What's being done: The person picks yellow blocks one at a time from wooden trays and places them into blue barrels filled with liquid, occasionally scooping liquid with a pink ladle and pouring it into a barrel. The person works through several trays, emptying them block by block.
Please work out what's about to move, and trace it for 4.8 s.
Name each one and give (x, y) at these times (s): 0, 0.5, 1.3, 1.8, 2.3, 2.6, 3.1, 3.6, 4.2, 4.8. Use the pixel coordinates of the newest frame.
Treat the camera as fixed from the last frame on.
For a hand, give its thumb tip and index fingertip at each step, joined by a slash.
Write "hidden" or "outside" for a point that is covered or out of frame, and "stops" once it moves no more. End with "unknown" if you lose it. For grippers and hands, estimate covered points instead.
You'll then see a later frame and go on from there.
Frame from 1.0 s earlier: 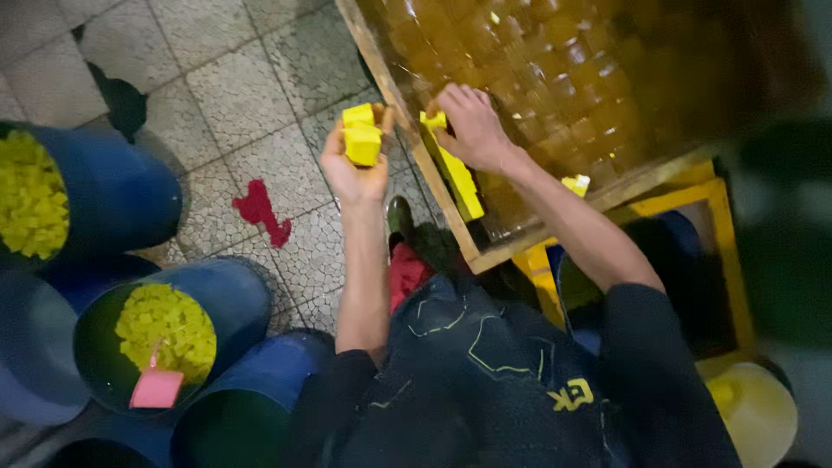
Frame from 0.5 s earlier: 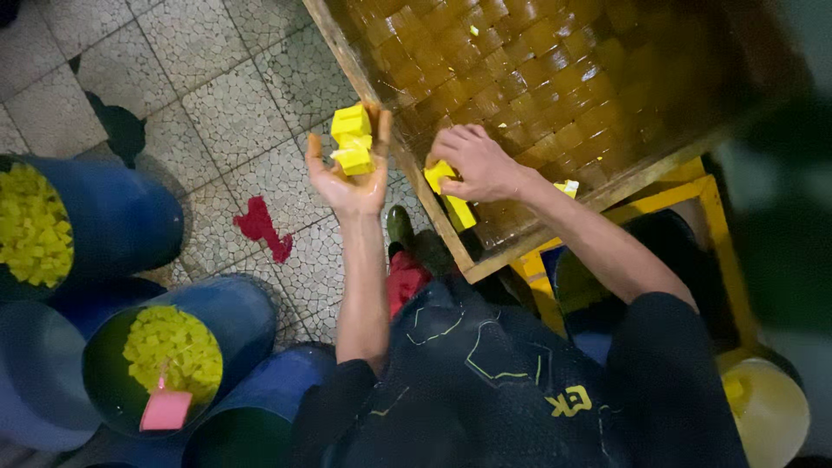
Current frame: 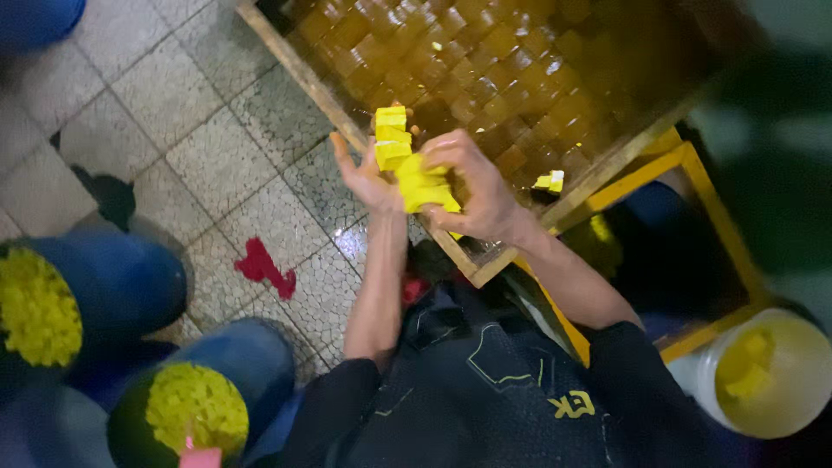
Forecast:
handful of yellow blocks: (410, 162) (486, 192) (623, 233) stops
yellow block: hidden hidden (448, 227) (448, 227) (429, 175) (442, 173) (601, 264) hidden hidden hidden
yellow block: (456, 236) (456, 236) (456, 236) (456, 236) (454, 230) (475, 198) (615, 262) hidden hidden hidden
broken yellow and white block: (550, 182) (550, 182) (550, 182) (550, 182) (550, 182) (550, 182) (550, 182) (550, 182) (542, 201) (368, 194)
wooden tray with woven bottom: (501, 72) (501, 72) (501, 72) (501, 72) (501, 72) (501, 72) (501, 72) (501, 72) (501, 72) (512, 34)
left hand: (330, 141)/(389, 110) (483, 168)/(509, 141) (364, 204)/(374, 191) (412, 211)/(399, 195) (429, 185)/(416, 160) (437, 176)/(440, 167) (503, 229)/(523, 214) (423, 217)/(427, 207) (511, 216)/(535, 197) (361, 166)/(364, 167)
right hand: (425, 203)/(428, 161) (484, 190)/(514, 161) (531, 248)/(534, 244) (620, 236)/(629, 225) (463, 233)/(456, 213) (469, 208)/(481, 191) (592, 262)/(596, 244) (579, 241)/(581, 243) (656, 232)/(649, 229) outside

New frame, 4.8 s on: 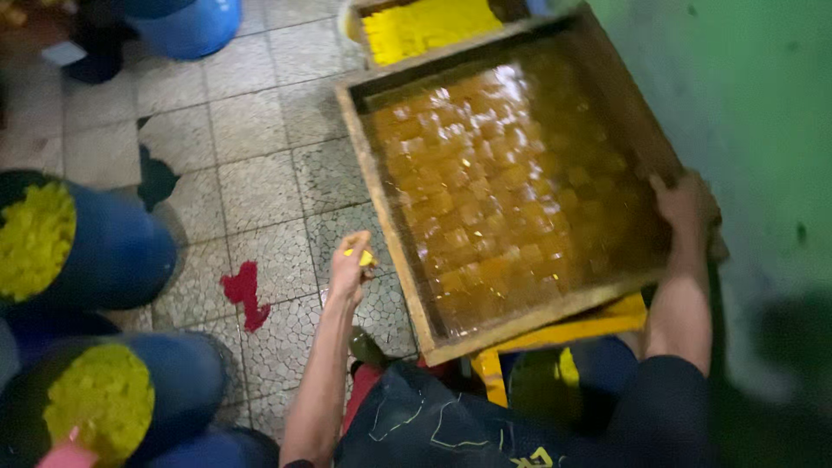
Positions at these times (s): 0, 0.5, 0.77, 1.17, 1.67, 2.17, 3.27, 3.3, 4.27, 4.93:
broken yellow and white block: (361, 257) hidden hidden hidden hidden hidden hidden hidden hidden (307, 412)
wooden tray with woven bottom: (520, 189) (508, 177) (490, 165) (356, 156) (222, 290) (188, 400) (190, 419) stops
pink ladle: (68, 455) (68, 455) (68, 455) (68, 455) (68, 455) (68, 455) (65, 430) (65, 422) (153, 334) (218, 287)
left hand: (368, 235)/(370, 237) (389, 200)/(368, 204) (373, 215)/(367, 217) (300, 279)/(300, 292) outside (360, 425)/(372, 421) unknown
right hand: (653, 174)/(683, 177) (629, 167)/(656, 170) (645, 147)/(669, 148) (426, 91)/(414, 45) (208, 277)/(177, 288) (174, 396)/(161, 411) (68, 454)/(51, 439) (68, 449)/(53, 432) (150, 344)/(157, 340) (243, 315)/(232, 317)

